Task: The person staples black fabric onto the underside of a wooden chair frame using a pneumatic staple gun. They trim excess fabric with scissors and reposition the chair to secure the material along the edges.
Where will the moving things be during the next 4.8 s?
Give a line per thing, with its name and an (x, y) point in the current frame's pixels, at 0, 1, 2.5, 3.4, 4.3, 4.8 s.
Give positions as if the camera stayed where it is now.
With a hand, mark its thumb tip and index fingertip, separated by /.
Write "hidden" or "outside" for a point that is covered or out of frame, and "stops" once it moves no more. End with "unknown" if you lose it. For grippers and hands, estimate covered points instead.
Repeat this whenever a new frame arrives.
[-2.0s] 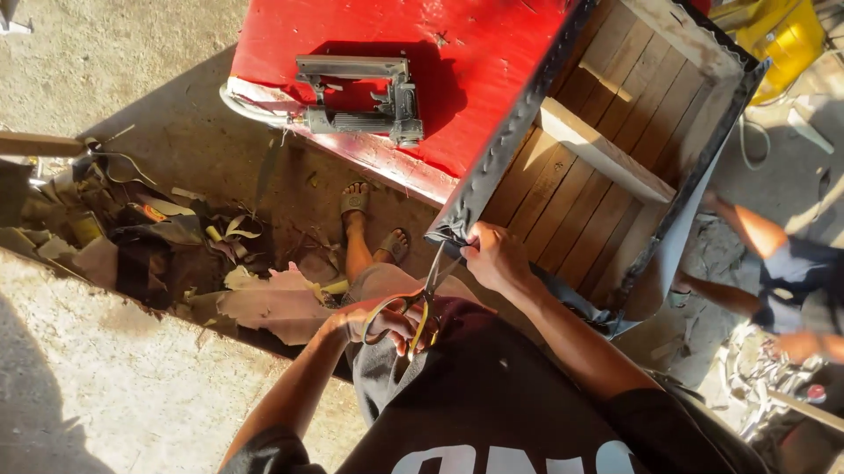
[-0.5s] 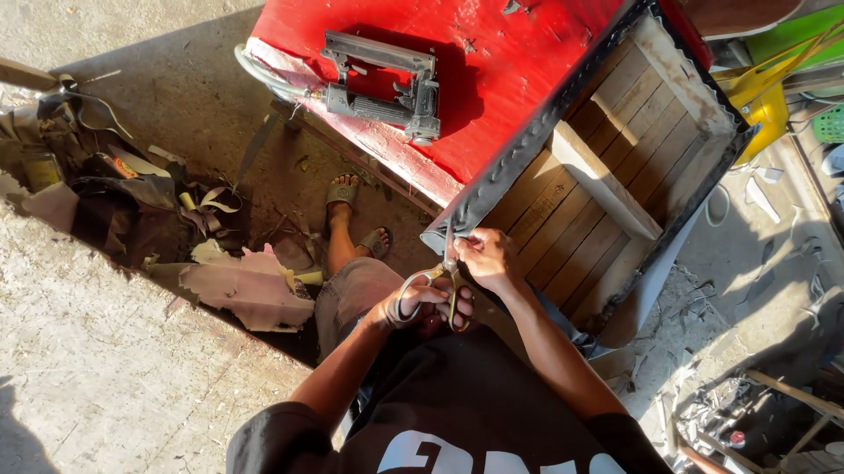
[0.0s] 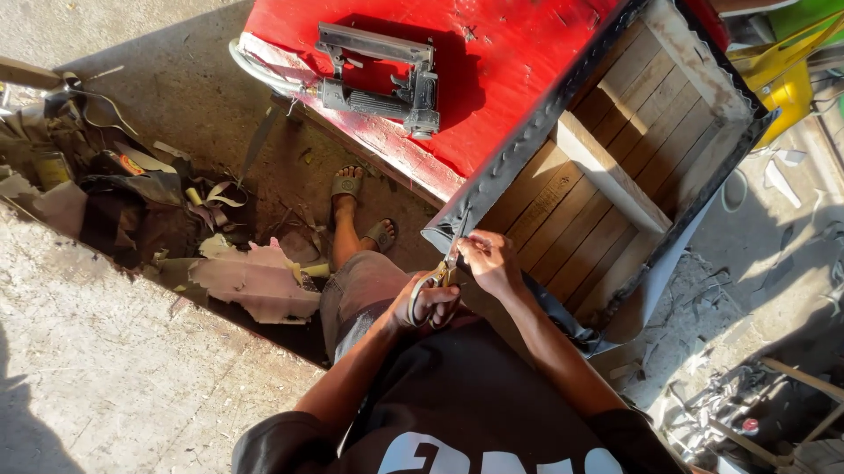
gold-handled scissors: (446, 267) (454, 238) (512, 160) (541, 136) (493, 135) (465, 203)
strip of black fabric: hidden hidden (488, 241) (527, 223) (570, 274) (570, 274)
left hand: (461, 294)/(454, 306) (460, 269)/(451, 264) (526, 192)/(511, 204) (541, 166)/(519, 184) (477, 146)/(473, 130) (443, 172)/(468, 168)
right hand: (461, 241)/(464, 255) (491, 247)/(492, 268) (505, 252)/(502, 280) (548, 265)/(535, 289) (577, 269)/(617, 279) (483, 231)/(483, 231)

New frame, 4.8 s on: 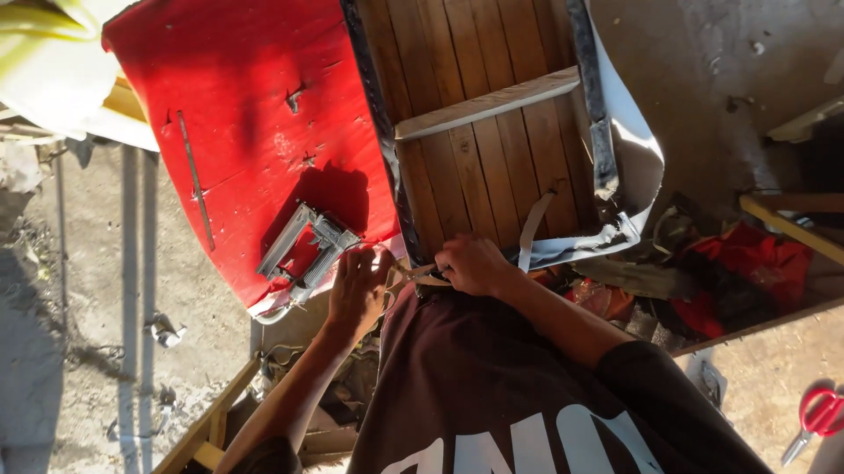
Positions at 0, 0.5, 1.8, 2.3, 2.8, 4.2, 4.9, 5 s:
wooden chair seat frame with black fabric: (488, 105) (492, 103) (532, 133) stops
gold-handled scissors: (411, 274) (412, 279) (489, 274) (499, 266) (526, 260) (549, 272) (573, 263) (547, 255)
strip of black fabric: (533, 226) (533, 226) (528, 291) (543, 326) (561, 360) (664, 417) outside outside
left hand: (379, 277)/(385, 260) (396, 287)/(401, 273) (463, 265)/(467, 269) (481, 264)/(480, 261) (506, 259)/(507, 260) (531, 283)/(527, 277) (540, 278)/(546, 268) (523, 281)/(520, 267)
right hand: (444, 272)/(444, 271) (445, 275)/(452, 280) (479, 325)/(484, 334) (497, 360)/(498, 367) (506, 405)/(506, 410) outside outside outside/(615, 473)

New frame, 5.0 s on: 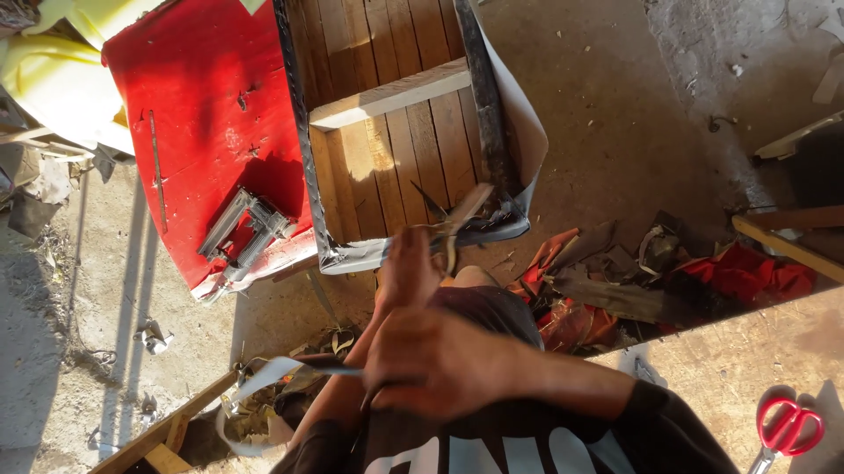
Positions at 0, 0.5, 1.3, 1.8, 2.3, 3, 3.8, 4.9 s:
wooden chair seat frame with black fabric: (396, 96) (396, 96) (386, 103) (399, 99) (379, 56) (348, 42) (377, 49) (382, 56)
gold-handled scissors: (451, 230) (422, 269) (374, 252) (313, 272) (212, 88) (196, 143) stops
left hand: (430, 258)/(423, 241) (410, 307)/(397, 288) (387, 284)/(383, 283) (335, 259)/(329, 282) (229, 116)/(224, 123) (212, 153)/(207, 156) (388, 176)/(397, 188) (362, 189)/(348, 187)
right hand: (379, 395)/(392, 381) (465, 215)/(468, 219) (470, 145)/(496, 103) (499, 164)/(515, 176) (354, 190)/(387, 198) (362, 142)/(387, 131) (368, 106)/(404, 109) (364, 112)/(396, 111)

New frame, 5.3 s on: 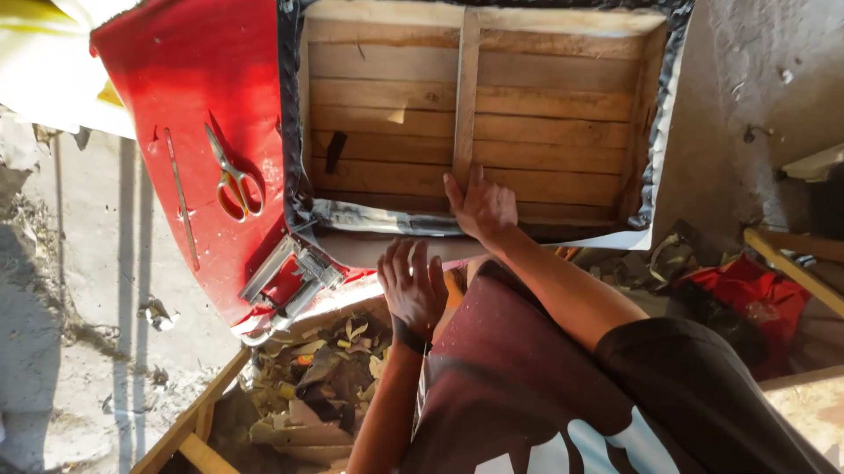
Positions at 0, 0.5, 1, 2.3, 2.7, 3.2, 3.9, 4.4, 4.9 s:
wooden chair seat frame with black fabric: (468, 112) (470, 115) (471, 115) (469, 116) (472, 109) (469, 124) (432, 250) (424, 212) (424, 216)
left hand: (439, 261)/(426, 247) (427, 268)/(428, 235) (430, 257)/(424, 244) (453, 258)/(453, 280) (453, 212)/(454, 236) (445, 219)/(431, 218) (397, 193)/(415, 179) (413, 130)/(410, 138) (421, 171)/(418, 137)
right hand: (444, 178)/(475, 172) (445, 179)/(474, 180) (446, 180)/(474, 180) (445, 180)/(476, 170) (449, 178)/(472, 173) (462, 225)/(474, 222) (468, 208)/(490, 216) (468, 165)/(508, 183) (453, 173)/(505, 188)

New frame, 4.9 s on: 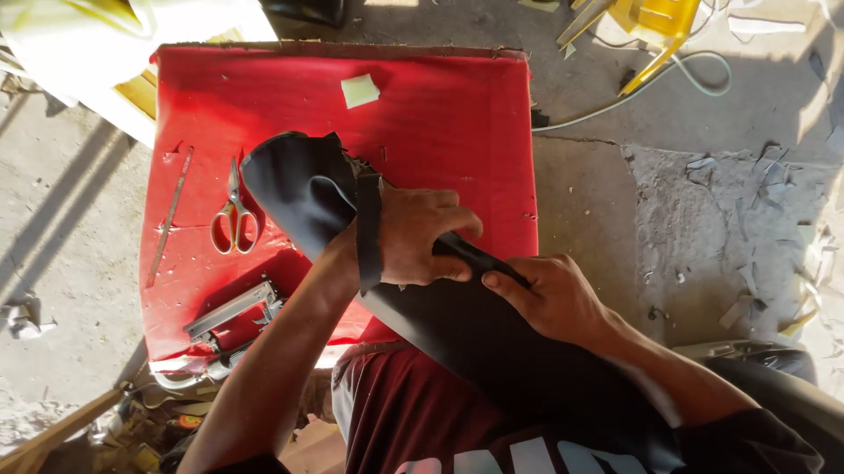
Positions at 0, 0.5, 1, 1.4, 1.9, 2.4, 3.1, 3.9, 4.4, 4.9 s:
wooden chair seat frame with black fabric: (455, 303) (452, 311) (478, 295) (507, 262) (512, 243) (497, 264) (500, 284) (507, 272) (498, 283) (465, 308)
left hand: (470, 268)/(470, 240) (467, 257)/(458, 259) (492, 205)/(468, 209) (507, 340)/(494, 275) (555, 352)/(551, 289) (521, 374)/(542, 316) (523, 365)/(529, 326) (534, 339)/(538, 275) (528, 250)/(518, 209) (483, 244)/(485, 245)
right hand: (488, 276)/(523, 300) (492, 274)/(528, 302) (499, 238)/(523, 272) (534, 187)/(551, 222) (548, 187)/(541, 189) (531, 199)/(527, 199) (534, 220)/(527, 249) (566, 225)/(544, 248) (536, 233)/(529, 270) (505, 273)/(515, 314)

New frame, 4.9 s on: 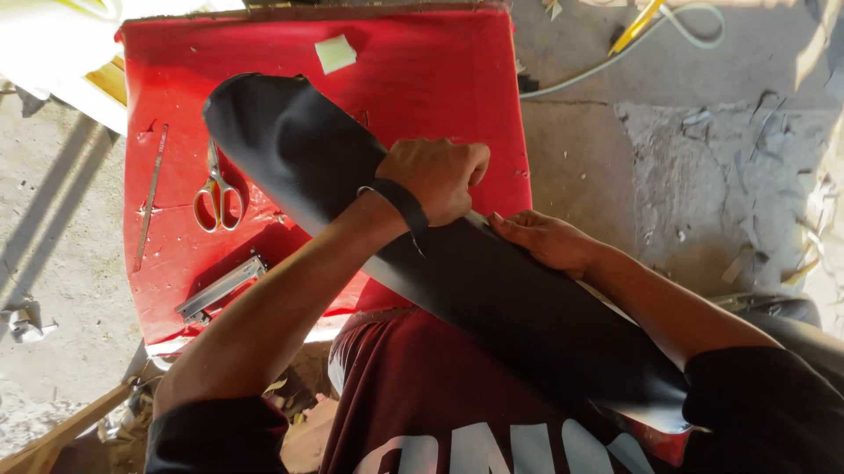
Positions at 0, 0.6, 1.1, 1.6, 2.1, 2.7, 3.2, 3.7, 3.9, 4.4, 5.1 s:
wooden chair seat frame with black fabric: (448, 257) (403, 279) (444, 259) (453, 180) (456, 174) (460, 176) (461, 176) (464, 172) (461, 175) (463, 176) (484, 156)
grey pneumatic staple gun: (227, 292) (227, 292) (227, 292) (227, 292) (246, 290) (349, 292) (382, 275) (390, 287) (372, 293) (324, 293) (349, 307)
left hand: (462, 186)/(464, 187) (445, 260)/(416, 264) (490, 201)/(455, 204) (423, 209)/(405, 208) (269, 326)/(247, 280) (356, 328)/(346, 303) (392, 310)/(380, 303) (399, 325)/(369, 316) (371, 325)/(361, 326) (350, 312)/(318, 286) (511, 313)/(527, 246)
right hand: (489, 218)/(501, 260) (454, 276)/(480, 319) (481, 223)/(508, 267) (427, 232)/(446, 257) (405, 241)/(424, 259) (406, 245)/(422, 260) (406, 244)/(425, 260) (408, 245)/(429, 261) (404, 246)/(422, 261) (449, 297)/(477, 306) (584, 243)/(581, 279)

